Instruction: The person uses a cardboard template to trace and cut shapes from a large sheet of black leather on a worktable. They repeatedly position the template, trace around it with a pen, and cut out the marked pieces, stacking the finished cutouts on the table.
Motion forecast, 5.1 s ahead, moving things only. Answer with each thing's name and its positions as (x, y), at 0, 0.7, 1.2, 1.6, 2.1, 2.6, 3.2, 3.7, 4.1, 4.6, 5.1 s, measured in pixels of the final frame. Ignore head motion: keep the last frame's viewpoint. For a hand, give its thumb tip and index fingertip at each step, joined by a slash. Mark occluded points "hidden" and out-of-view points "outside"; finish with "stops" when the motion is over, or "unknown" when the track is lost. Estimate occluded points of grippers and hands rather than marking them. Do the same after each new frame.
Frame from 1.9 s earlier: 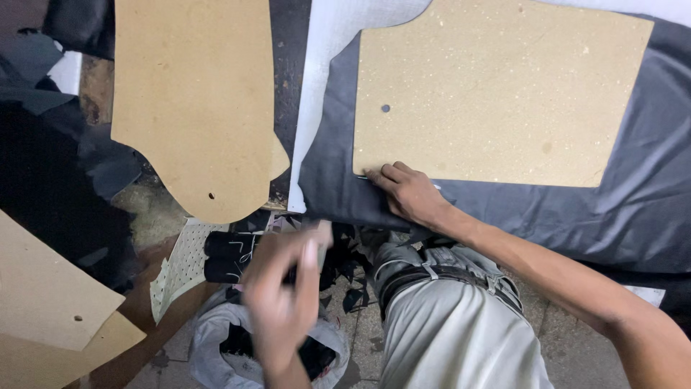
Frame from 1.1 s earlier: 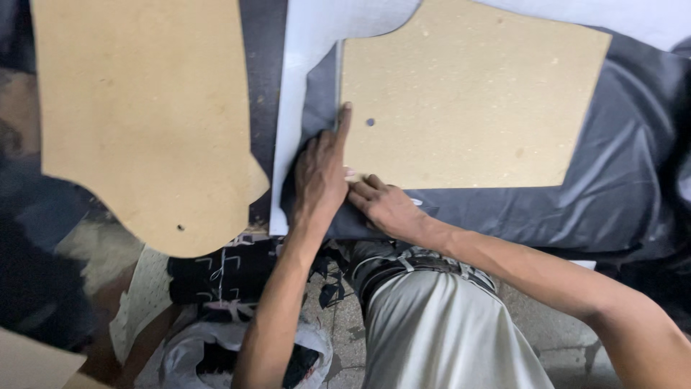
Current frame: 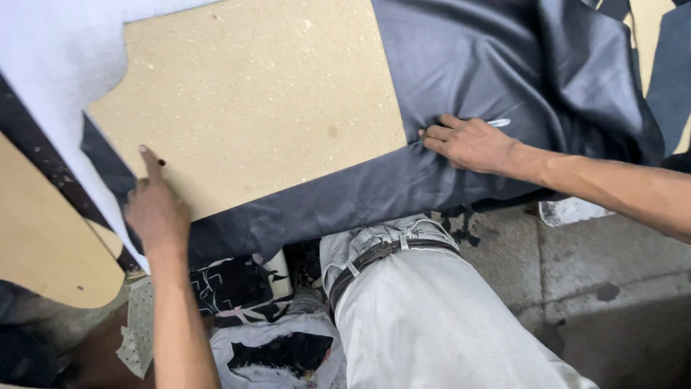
large cardboard template with taped corner: (257, 99) (277, 102) (297, 79) outside outside stops
cut black leather panel: hidden hidden (198, 76) (198, 76) (198, 76) (257, 135) (268, 134) outside outside outside outside
teal cutting knife: (480, 126) (420, 91) (465, 108) (431, 126) (410, 118) (426, 132) (449, 135) outside outside (362, 90) (475, 182)
left hand: (170, 201)/(141, 148) (237, 116)/(207, 3) (177, 3)/outside outside (293, 128)/(296, 128) (193, 212)/(192, 206) (212, 232)/(195, 216) outside outside (276, 189)/(273, 180) (317, 214)/(316, 204)
right hand: (454, 157)/(424, 136) (387, 108)/(413, 97) (431, 107)/(429, 102) (405, 133)/(426, 130) (384, 132)/(403, 137) (395, 130)/(405, 133) (433, 126)/(432, 144) outside outside (359, 96)/(366, 84) (468, 193)/(472, 177)

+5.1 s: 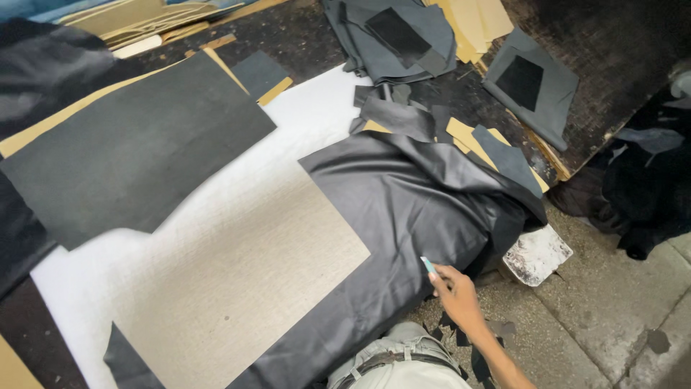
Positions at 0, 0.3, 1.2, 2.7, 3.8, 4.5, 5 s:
large black leather sheet: (405, 221) (405, 221) (436, 209) (408, 213) (432, 206) (433, 240) (456, 290)
teal cutting knife: (430, 267) (511, 278) (506, 209) (504, 248) (515, 215) (541, 250) (521, 240)
left hand: (321, 356)/(317, 347) (315, 222)/(302, 211) (366, 82)/(349, 73) (365, 38)/(345, 38) (392, 167)/(387, 135) (480, 269)/(485, 202) (598, 299)/(586, 262)
right hand: (430, 277)/(427, 265) (489, 270)/(493, 260) (485, 209)/(497, 190) (484, 242)/(484, 222) (487, 212)/(497, 193) (514, 232)/(520, 227) (544, 266)/(538, 261)

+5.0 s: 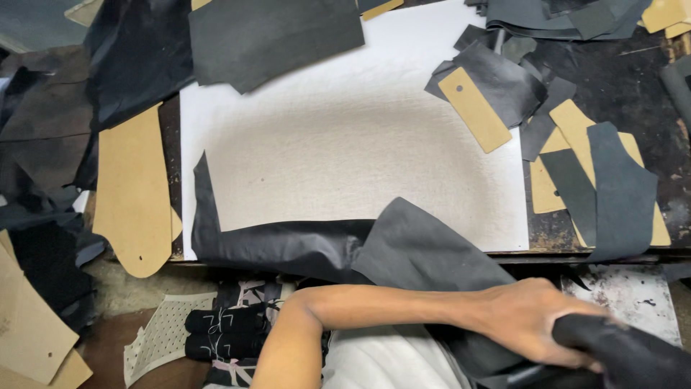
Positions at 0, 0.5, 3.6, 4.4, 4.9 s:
large black leather sheet: (426, 259) (351, 149) (283, 181) (310, 189) (294, 199)
teal cutting knife: (583, 283) (559, 255) (504, 213) (491, 213) (483, 225)
left hand: (587, 373)/(614, 333) (103, 83)/(125, 59) (175, 178)/(163, 172) (417, 193)/(400, 166) (371, 224)/(356, 199)
right hand: (617, 341)/(615, 332) (548, 227)/(558, 218) (481, 209)/(494, 225) (473, 207)/(477, 218) (460, 223)/(470, 222)

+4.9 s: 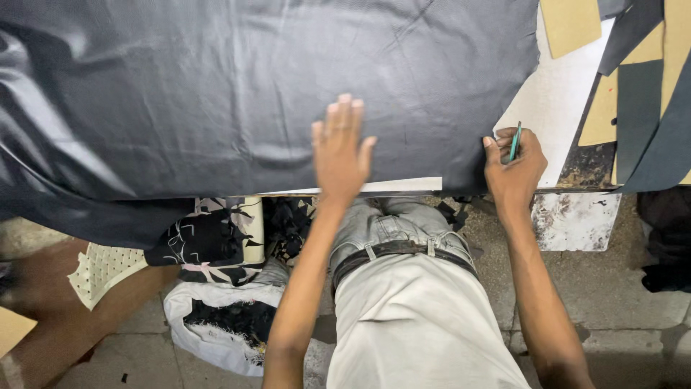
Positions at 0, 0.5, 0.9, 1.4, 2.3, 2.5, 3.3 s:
large black leather sheet: (259, 97) (246, 79) (233, 82) (229, 93) (243, 98) (249, 91) (270, 79)
teal cutting knife: (515, 143) (513, 148) (522, 172) (523, 157) (521, 195) (527, 202) (533, 185)
left hand: (371, 135)/(355, 100) (175, 188)/(177, 196) (176, 196)/(195, 197) (196, 194)/(210, 195) (188, 208)/(194, 215) (176, 215)/(174, 215) (524, 151)/(539, 106)
right hand: (486, 138)/(498, 136) (486, 145)/(498, 155) (495, 163)/(504, 168) (505, 146)/(507, 168) (507, 176)/(509, 194) (511, 183)/(513, 190) (527, 163)/(517, 163)

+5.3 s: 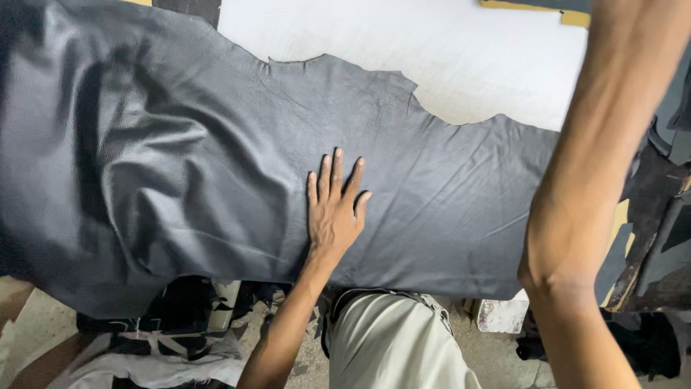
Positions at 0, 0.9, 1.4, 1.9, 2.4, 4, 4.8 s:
large cardboard template with taped corner: hidden (542, 121) (427, 177) (411, 187) (410, 195) (397, 187) (408, 192)
teal cutting knife: hidden (682, 168) (493, 117) (526, 268) (503, 289) (510, 220) (509, 243)
left hand: (369, 189)/(361, 157) (303, 226)/(268, 201) (318, 243)/(306, 213) (309, 246)/(305, 221) (301, 227)/(297, 201) (263, 211)/(254, 189) (284, 227)/(271, 200)
right hand: outside (678, 91)/(674, 118) (480, 128)/(480, 123) (505, 256)/(515, 250) (482, 277)/(488, 272) (503, 209)/(501, 213) (486, 234)/(496, 229)

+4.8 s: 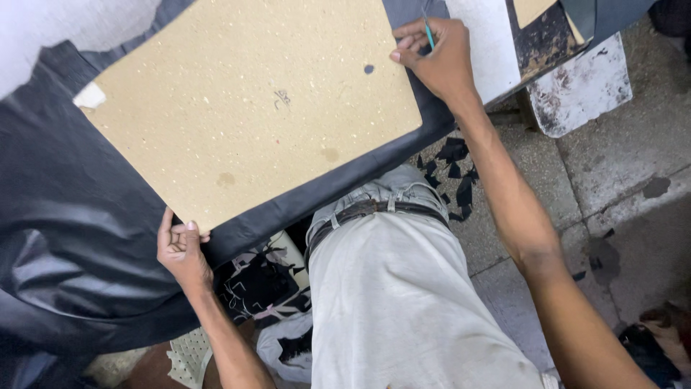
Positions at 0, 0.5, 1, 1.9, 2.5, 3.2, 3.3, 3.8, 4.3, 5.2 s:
large cardboard template with taped corner: (254, 103) (260, 103) (285, 89) (325, 72) (296, 89) (271, 96) (268, 97) (265, 105) (265, 109) (267, 113)
teal cutting knife: (430, 36) (427, 38) (425, 29) (455, 14) (462, 12) (450, 46) (447, 51) outside outside outside
left hand: (192, 223)/(170, 210) (197, 220)/(175, 206) (212, 210)/(193, 194) (280, 226)/(254, 205) (208, 208)/(188, 193) (214, 210)/(191, 192) (214, 210)/(188, 192) (278, 143)/(267, 119) (409, 125)/(400, 87) (411, 139)/(409, 101)
right hand: (394, 54)/(398, 35) (395, 55)/(397, 30) (396, 77)/(410, 7) (432, 61)/outside (435, 55)/outside (405, 85)/(429, 24) (402, 87)/(426, 28) outside outside outside

